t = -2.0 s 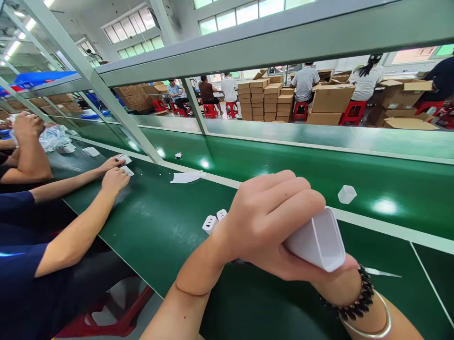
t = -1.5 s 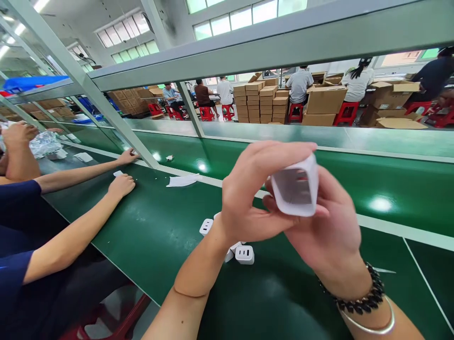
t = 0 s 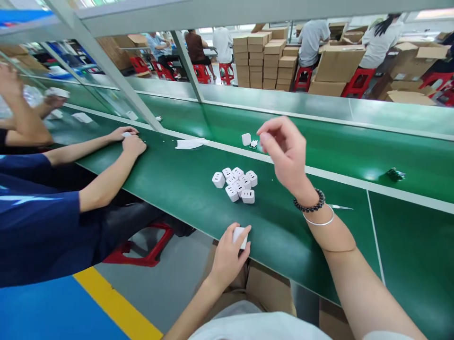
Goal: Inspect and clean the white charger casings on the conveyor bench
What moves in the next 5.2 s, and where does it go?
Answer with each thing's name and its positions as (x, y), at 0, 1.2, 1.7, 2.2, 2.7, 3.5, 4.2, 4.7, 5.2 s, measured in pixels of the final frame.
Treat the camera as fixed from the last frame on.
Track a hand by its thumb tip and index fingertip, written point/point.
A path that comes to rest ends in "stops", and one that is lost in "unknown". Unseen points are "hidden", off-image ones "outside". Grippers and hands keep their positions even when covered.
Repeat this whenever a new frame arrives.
white charger casing: (240, 237) (280, 211) hidden hidden hidden hidden hidden hidden hidden
white charger casing: (248, 195) (248, 195) (248, 195) (248, 195) (248, 195) (290, 175) stops
left hand: (244, 242)/(249, 227) (241, 222)/(241, 223) unknown
right hand: (261, 135)/(257, 141) (270, 206)/(276, 201) unknown

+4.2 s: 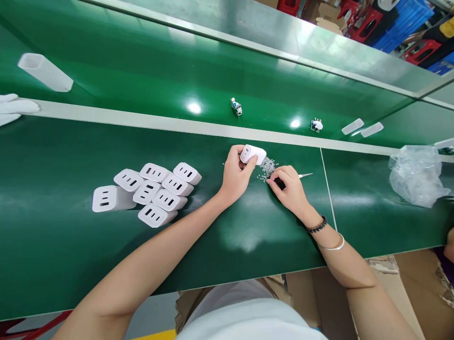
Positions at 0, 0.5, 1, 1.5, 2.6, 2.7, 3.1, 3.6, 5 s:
right hand: (269, 180)/(272, 183) (270, 179)/(269, 179) (270, 178)/(266, 180) (270, 179)/(267, 181) (268, 173)/(265, 175) (271, 171)/(268, 174) unknown

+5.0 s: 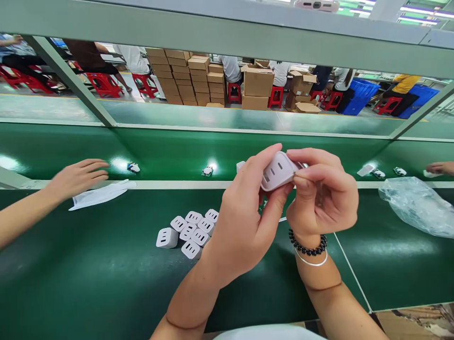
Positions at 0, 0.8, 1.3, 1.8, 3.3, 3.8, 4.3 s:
white charger casing: (278, 171) (280, 173) (282, 175) (272, 173) (284, 167) (291, 169) (289, 172)
left hand: (288, 190)/(284, 152) (291, 189)/(288, 150) (284, 189)/(287, 152) (278, 191)/(273, 152) (285, 190)/(291, 173) (302, 189)/(304, 171) (306, 192)/(302, 178)

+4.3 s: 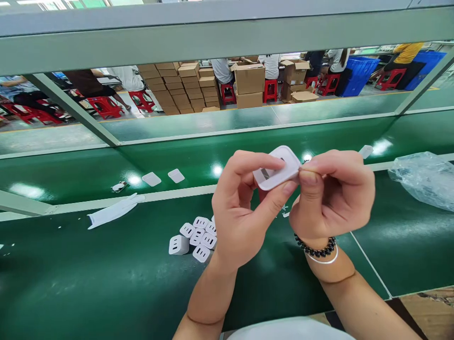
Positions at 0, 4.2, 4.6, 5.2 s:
white charger casing: (277, 168) hidden hidden (295, 188)

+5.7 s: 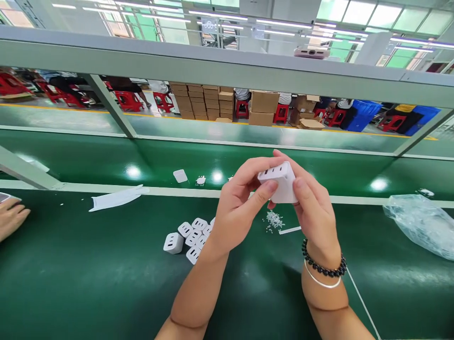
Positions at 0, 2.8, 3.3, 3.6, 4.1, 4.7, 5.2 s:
white charger casing: (279, 182) outside (379, 284) (354, 233) hidden (301, 162) (303, 158)
right hand: (293, 181)/(274, 156) (422, 316)/(417, 323) (375, 256)/(352, 265) (340, 195)/(325, 217) (283, 165)/(271, 182) (274, 158)/(264, 177) (273, 156)/(267, 169)

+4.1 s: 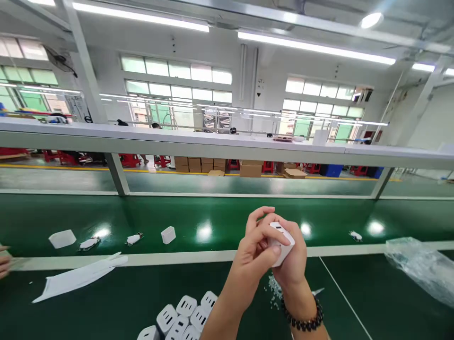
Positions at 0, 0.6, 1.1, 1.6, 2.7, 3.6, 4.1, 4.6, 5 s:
white charger casing: (281, 243) (289, 221) (289, 218) (261, 233) (257, 234) (250, 238) stops
white charger casing: (209, 300) (209, 300) (209, 300) (209, 300) (209, 300) (229, 301) (237, 288) (219, 269) (214, 267)
left hand: (279, 248)/(287, 248) (263, 227)/(271, 236) (265, 222)/(271, 225) (341, 305)/(346, 303) outside (229, 307)/(234, 295) (234, 293)/(228, 284) (211, 255)/(218, 264) (216, 249)/(223, 258)
right hand: (278, 219)/(270, 237) (269, 213)/(263, 232) (268, 210)/(264, 223) (253, 228)/(257, 229) (251, 229)/(256, 218) (255, 222)/(255, 223) (249, 257)/(248, 256) (244, 284)/(238, 284) (240, 289)/(239, 291)

